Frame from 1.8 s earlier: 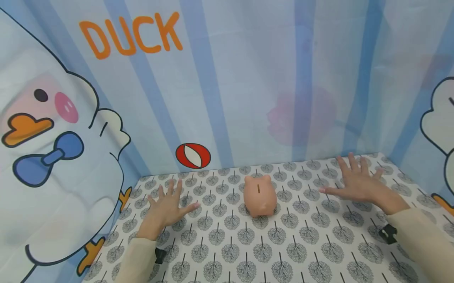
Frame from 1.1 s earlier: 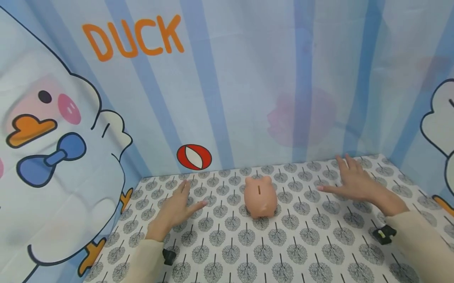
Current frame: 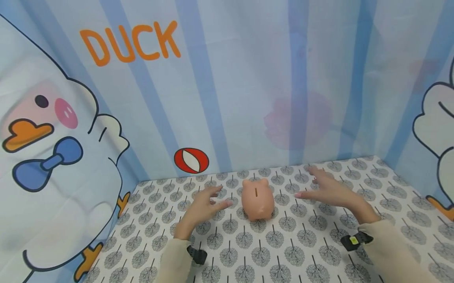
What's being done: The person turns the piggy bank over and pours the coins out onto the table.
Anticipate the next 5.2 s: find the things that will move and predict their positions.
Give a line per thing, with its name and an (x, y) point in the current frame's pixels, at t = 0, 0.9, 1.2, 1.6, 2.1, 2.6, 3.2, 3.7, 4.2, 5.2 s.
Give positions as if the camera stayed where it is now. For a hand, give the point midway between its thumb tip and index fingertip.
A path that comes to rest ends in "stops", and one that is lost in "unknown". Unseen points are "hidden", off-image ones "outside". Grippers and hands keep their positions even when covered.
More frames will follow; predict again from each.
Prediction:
pink piggy bank: (258, 200) (258, 200) (258, 199) (258, 198) (259, 198) (260, 199) (262, 198) (266, 196) (264, 197) (263, 202)
left hand: (227, 190) (245, 192) (250, 194) (250, 192) (251, 191) (253, 191) (251, 186) (252, 183) (256, 187) (253, 188)
right hand: (294, 176) (272, 186) (266, 193) (262, 193) (261, 189) (262, 188) (265, 188) (269, 185) (268, 185) (265, 190)

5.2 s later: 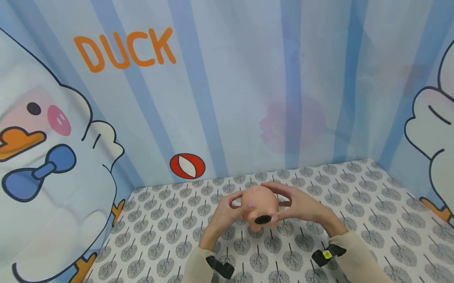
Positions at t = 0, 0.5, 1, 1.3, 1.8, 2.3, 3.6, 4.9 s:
black round stopper: (263, 219) (263, 216) (266, 209) (264, 207) (264, 206) (257, 196) stops
right hand: (262, 195) (262, 192) (266, 188) (264, 189) (265, 189) (264, 193) (262, 197) (264, 180)

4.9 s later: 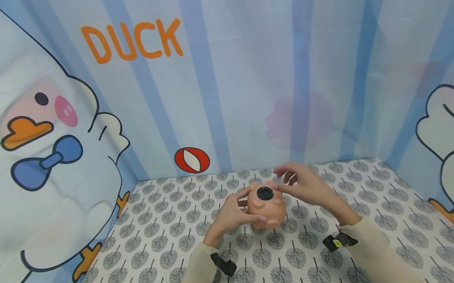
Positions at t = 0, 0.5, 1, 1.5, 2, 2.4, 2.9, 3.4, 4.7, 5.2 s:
right hand: (269, 177) (263, 184) (261, 190) (261, 192) (262, 190) (262, 190) (261, 190) (259, 191) (261, 190) (260, 187)

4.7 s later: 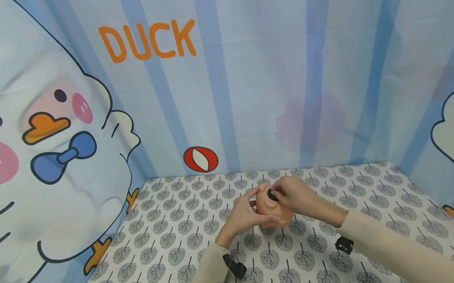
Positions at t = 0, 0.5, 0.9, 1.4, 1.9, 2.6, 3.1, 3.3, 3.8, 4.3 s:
black round stopper: (273, 194) (273, 193) (272, 189) (281, 181) (308, 185) (339, 193) (350, 199) (352, 201) (353, 201) hidden
right hand: (270, 191) (269, 188) (268, 185) (276, 178) (299, 181) (327, 190) (339, 195) (341, 195) (340, 194) (304, 184)

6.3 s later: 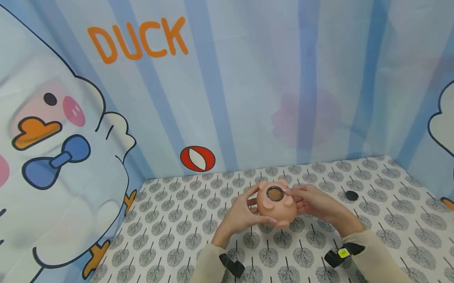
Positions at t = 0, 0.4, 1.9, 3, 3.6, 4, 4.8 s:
pink piggy bank: (277, 204) (276, 201) (268, 199) (268, 203) (268, 199) stops
left hand: (267, 195) (259, 188) (258, 187) (260, 194) (259, 194) stops

